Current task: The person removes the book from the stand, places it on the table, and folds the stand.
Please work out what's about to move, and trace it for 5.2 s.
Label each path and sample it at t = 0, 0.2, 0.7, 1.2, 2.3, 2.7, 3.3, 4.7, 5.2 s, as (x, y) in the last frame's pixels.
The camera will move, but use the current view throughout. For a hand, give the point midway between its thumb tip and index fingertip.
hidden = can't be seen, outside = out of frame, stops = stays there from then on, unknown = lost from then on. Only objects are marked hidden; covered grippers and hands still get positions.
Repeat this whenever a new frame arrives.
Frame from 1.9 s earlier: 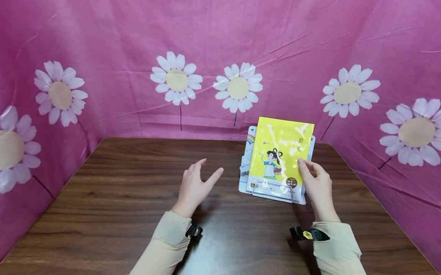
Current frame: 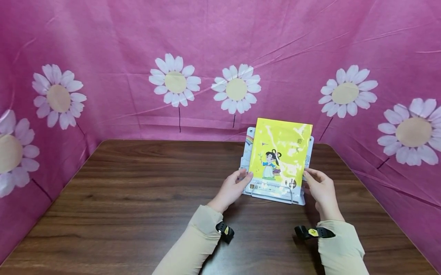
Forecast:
yellow book: (278, 157) (278, 157) (278, 157) (279, 156) (281, 149) (282, 145) (268, 151) (228, 166) (209, 172)
left hand: (255, 173) (258, 174) (259, 178) (259, 177) (255, 170) (252, 165) (243, 167) (205, 177) (186, 182)
right hand: (312, 171) (312, 171) (310, 171) (311, 171) (311, 166) (309, 164) (302, 165) (260, 175) (239, 181)

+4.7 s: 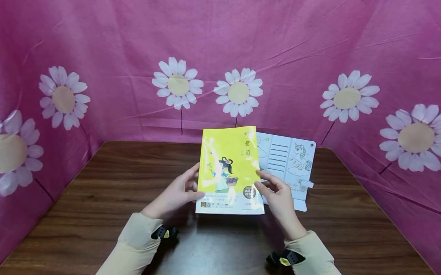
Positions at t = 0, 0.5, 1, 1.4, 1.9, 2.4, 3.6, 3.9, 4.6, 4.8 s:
yellow book: (229, 169) (211, 174) (198, 176) (190, 177) (184, 178) (181, 180) (178, 183) stops
left hand: (206, 179) (187, 183) (176, 185) (168, 186) (162, 189) (159, 190) (156, 193) (155, 192) (164, 174) (167, 173)
right hand: (261, 178) (240, 184) (227, 185) (217, 187) (211, 187) (207, 189) (204, 193) (204, 191) (214, 186) (218, 186)

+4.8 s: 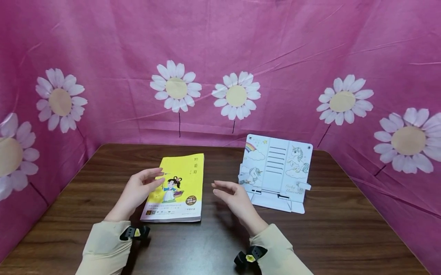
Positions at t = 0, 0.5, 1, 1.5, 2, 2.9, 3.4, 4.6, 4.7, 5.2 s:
left hand: (165, 176) (178, 174) (195, 175) (207, 175) (218, 176) (232, 175) (239, 176) unknown
right hand: (217, 188) (229, 188) (247, 184) (264, 176) (285, 169) (308, 167) (319, 170) (320, 174) stops

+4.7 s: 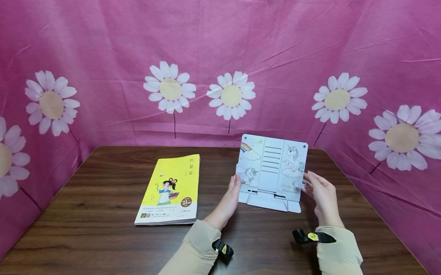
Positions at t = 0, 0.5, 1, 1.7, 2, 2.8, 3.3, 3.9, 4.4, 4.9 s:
right hand: (315, 173) (316, 174) (316, 175) (314, 178) (315, 177) (314, 176) (314, 176) (307, 179) (307, 180) (303, 183)

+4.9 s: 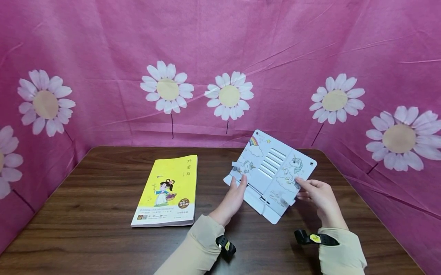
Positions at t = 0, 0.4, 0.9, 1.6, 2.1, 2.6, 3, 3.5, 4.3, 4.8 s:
right hand: (301, 184) (300, 185) (303, 182) (301, 186) (299, 186) (295, 189) (293, 191) (288, 194) (278, 198) (272, 199)

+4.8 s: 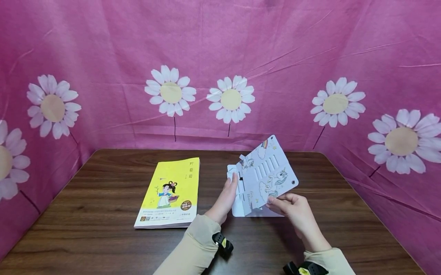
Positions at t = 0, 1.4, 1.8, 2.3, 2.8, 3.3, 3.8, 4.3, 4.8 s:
white unicorn-print folding book stand: (263, 175) (256, 172) (252, 170) (245, 170) (244, 173) (241, 174) stops
right hand: (274, 201) (270, 194) (262, 190) (254, 191) (270, 184) (273, 184) (270, 183) (265, 186) (259, 190)

